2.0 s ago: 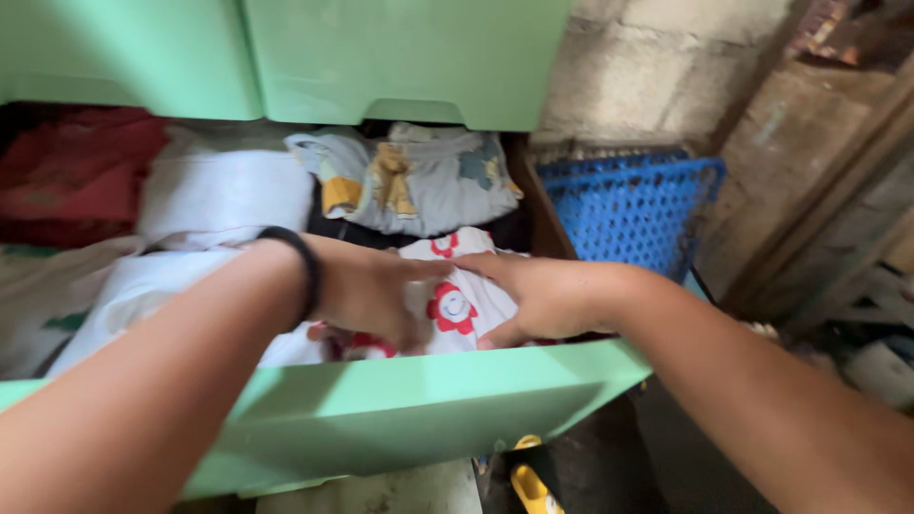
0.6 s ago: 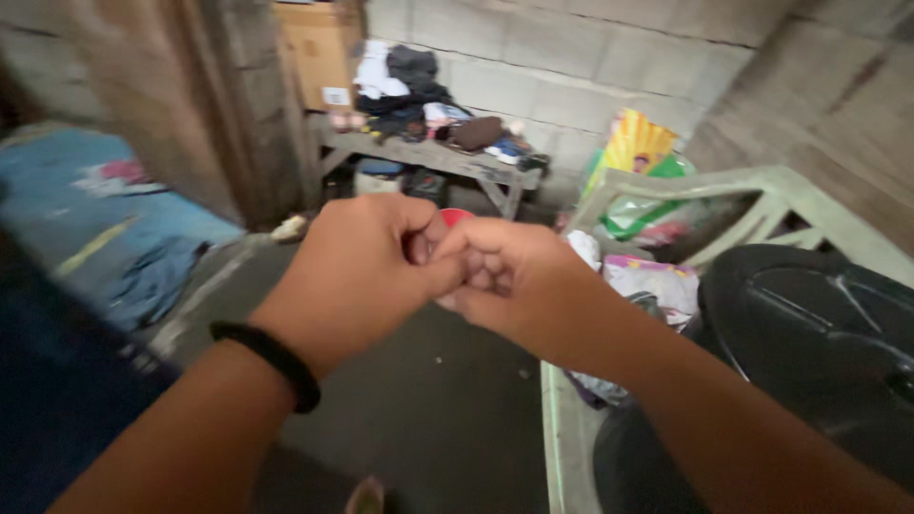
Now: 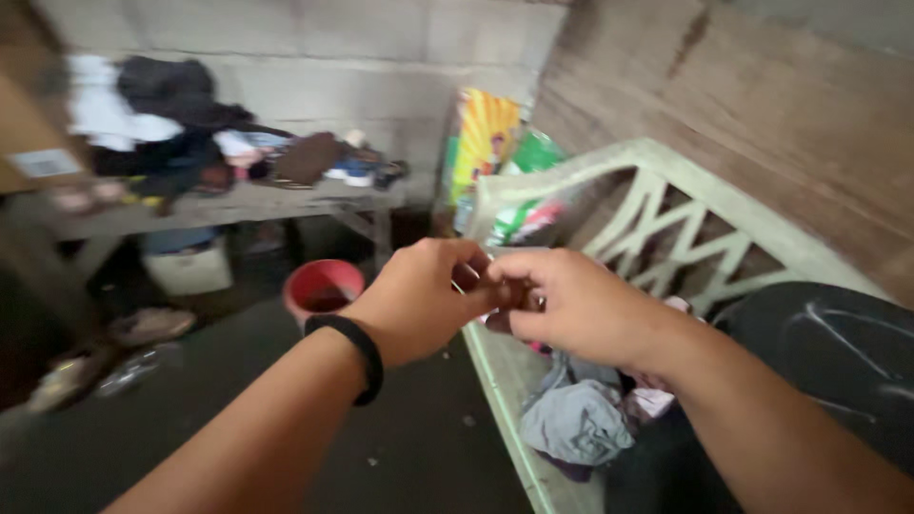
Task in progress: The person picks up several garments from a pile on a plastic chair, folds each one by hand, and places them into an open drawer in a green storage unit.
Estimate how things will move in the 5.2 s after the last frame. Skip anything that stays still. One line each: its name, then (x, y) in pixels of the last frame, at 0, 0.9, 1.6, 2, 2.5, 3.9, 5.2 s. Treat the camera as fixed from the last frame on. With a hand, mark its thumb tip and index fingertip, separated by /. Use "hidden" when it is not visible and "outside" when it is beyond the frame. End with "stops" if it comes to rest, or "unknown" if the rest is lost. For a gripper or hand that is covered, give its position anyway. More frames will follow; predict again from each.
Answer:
white fruit-print shorts: (489, 270) (489, 270) (502, 239) (599, 201) (837, 355) outside outside
left hand: (496, 296)/(483, 283) (498, 171)/(494, 171) (489, 235)/(483, 240) (591, 174)/(611, 183) (801, 248)/(803, 261) outside outside
right hand: (499, 323)/(482, 306) (496, 178)/(489, 166) (514, 233)/(515, 239) (638, 169)/(621, 175) outside outside outside

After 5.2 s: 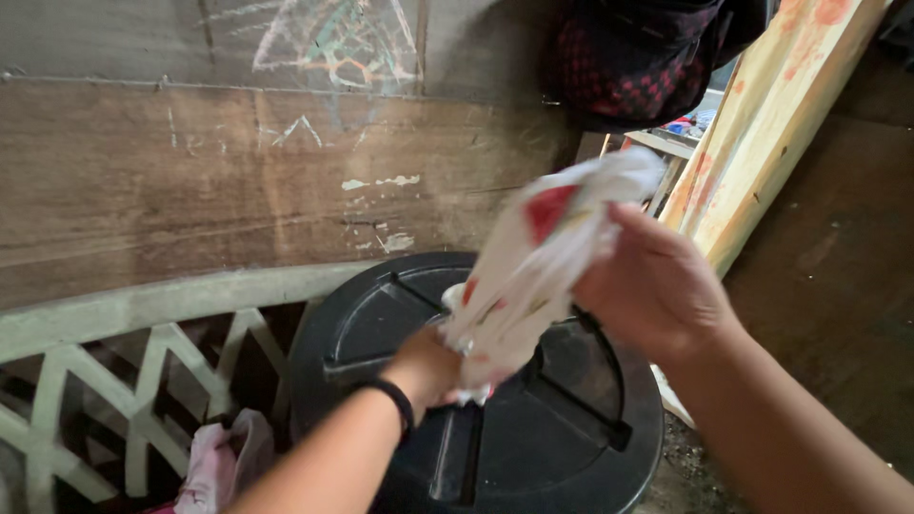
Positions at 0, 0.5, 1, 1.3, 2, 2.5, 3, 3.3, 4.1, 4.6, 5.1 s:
white fruit-print shorts: (531, 271) (532, 303) (487, 272) (431, 303) (479, 371) (483, 361) (535, 263) (543, 271) (522, 303) (452, 333) (436, 265)
left hand: (488, 352)/(478, 332) (446, 282)/(459, 300) (360, 218)/(405, 218) (397, 198)/(468, 226) (487, 190)/(547, 280) (517, 241)/(497, 314) (439, 191)/(446, 178) (450, 144)/(447, 163) (410, 220)/(389, 216) (485, 201)/(463, 181) (384, 196)/(392, 154)
right hand: (622, 207)/(579, 195) (645, 299)/(634, 291) (616, 330)/(602, 322) (565, 248)/(533, 275) (526, 247)/(526, 224) (577, 275)/(566, 236) (650, 180)/(665, 164) (687, 174)/(672, 148) (665, 208)/(639, 205) (505, 216)/(480, 143) (496, 204)/(481, 172)

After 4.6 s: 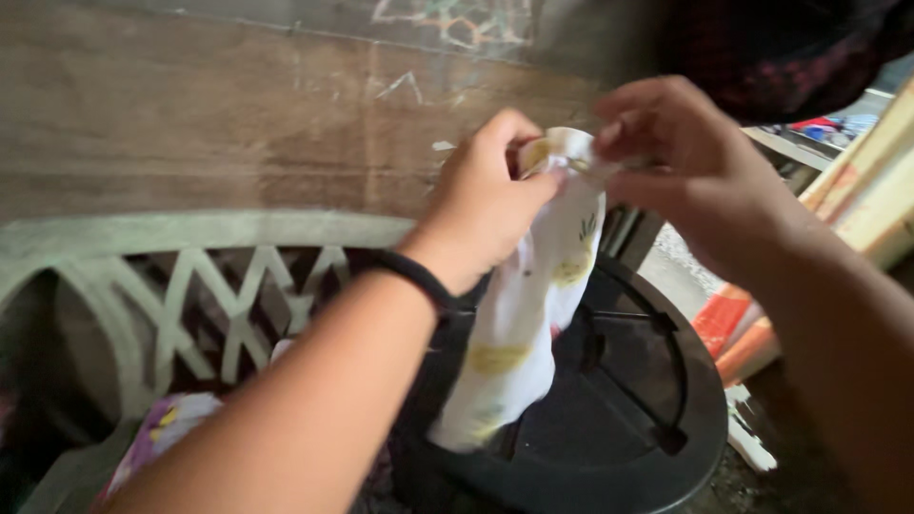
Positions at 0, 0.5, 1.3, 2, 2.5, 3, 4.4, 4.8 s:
white fruit-print shorts: (526, 300) (519, 231) (439, 372) (216, 480) outside outside outside hidden
pink and red shorts bundle: hidden hidden hidden outside outside outside (168, 435) (261, 314)
left hand: (582, 172)/(561, 149) (479, 155)/(493, 114) (395, 408)/(376, 406) outside/(197, 469) outside outside (133, 430)/(145, 424) (239, 287)/(272, 297)
right hand: (603, 188)/(588, 109) (591, 179)/(581, 142) (481, 401)/(511, 389) (299, 475)/(274, 428) outside outside (203, 412)/(192, 423) (298, 270)/(290, 280)

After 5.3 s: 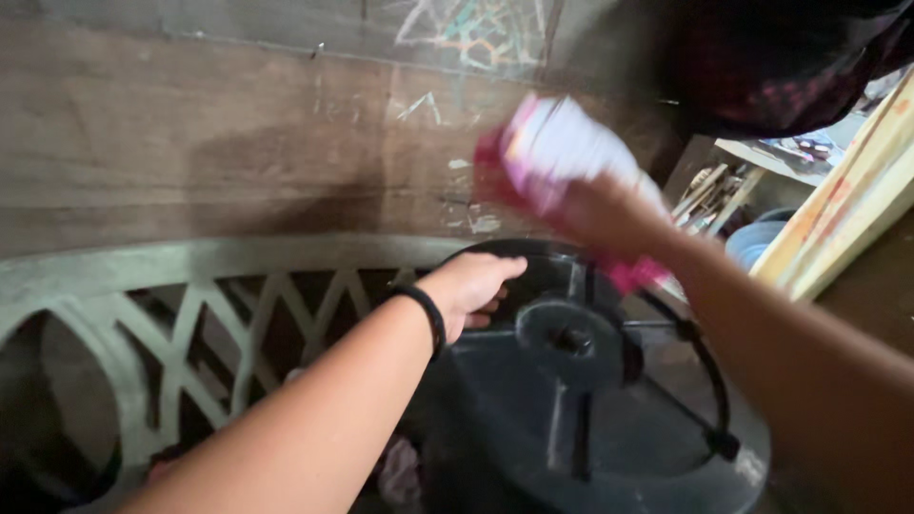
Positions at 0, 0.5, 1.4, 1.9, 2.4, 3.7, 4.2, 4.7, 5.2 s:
purple smiley-face shorts: (571, 154) (570, 302) (574, 291) (589, 260) (623, 320) (750, 395) (649, 372) (728, 441) (743, 373)
pink and red shorts bundle: (571, 207) (648, 332) stops
left hand: (522, 264)/(516, 276) (530, 243)/(537, 238) (620, 205)/(651, 207) (548, 255)/(526, 239) (529, 200)/(576, 206) (580, 175)/(607, 198) (617, 224)/(644, 254) (861, 169)/(841, 266) (672, 205)/(637, 194)
right hand: (553, 250)/(560, 234) (550, 215)/(558, 215) (610, 196)/(619, 195) (663, 190)/(611, 189) (755, 342)/(733, 362) (908, 244)/(816, 275) (835, 314)/(774, 306) (849, 275)/(895, 186) outside

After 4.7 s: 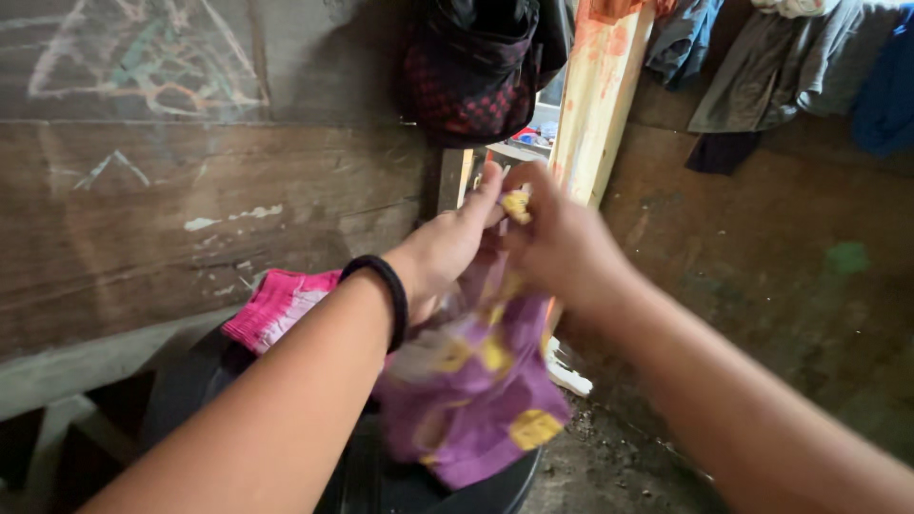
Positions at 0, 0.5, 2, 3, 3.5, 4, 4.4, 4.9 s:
purple smiley-face shorts: (478, 374) (479, 324) (410, 289) (409, 291) (416, 261) (396, 352) (370, 291) (382, 239)
left hand: (485, 173)/(517, 235) (387, 224)/(370, 222) (302, 179)/(289, 202) (298, 176)/(270, 163) (269, 99)/(265, 115) (425, 149)/(423, 167) (400, 110)/(407, 103) (338, 120)/(361, 89)
right hand: (503, 238)/(504, 180) (588, 195)/(579, 202) (471, 133)/(467, 164) (539, 199)/(536, 201) (569, 154)/(557, 159) (444, 173)/(429, 131) (464, 171)/(453, 153) (464, 147)/(433, 117)

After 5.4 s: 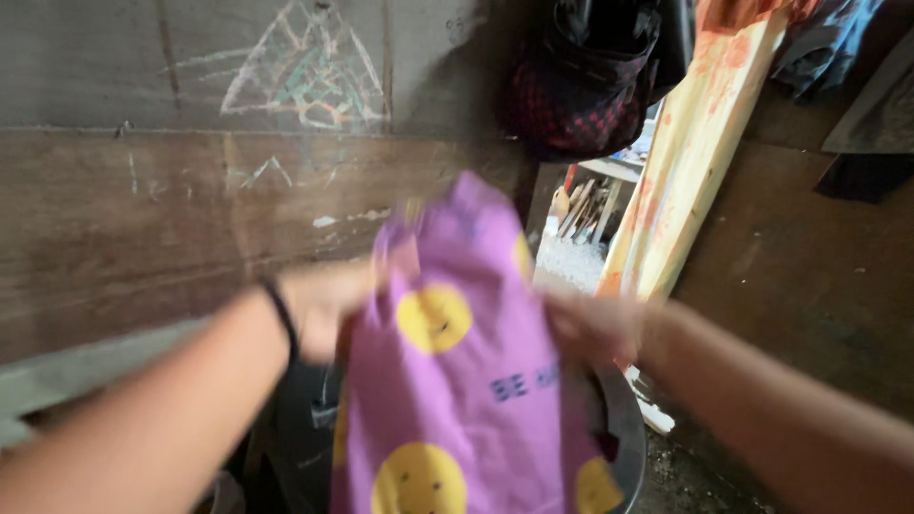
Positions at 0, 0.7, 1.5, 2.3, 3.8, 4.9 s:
purple smiley-face shorts: (464, 364) (464, 276) (519, 456) (494, 453) (520, 381) (461, 443)
left hand: (417, 256)/(436, 287) (360, 200)/(359, 164) (401, 415)/(396, 418) (435, 347)/(409, 321) (407, 274)/(437, 243) (283, 467)/(313, 461)
right hand: (528, 296)/(509, 307) (586, 228)/(573, 187) (605, 415)/(563, 374) (603, 436)/(625, 440) (692, 363)/(671, 344) (634, 494)/(627, 492)

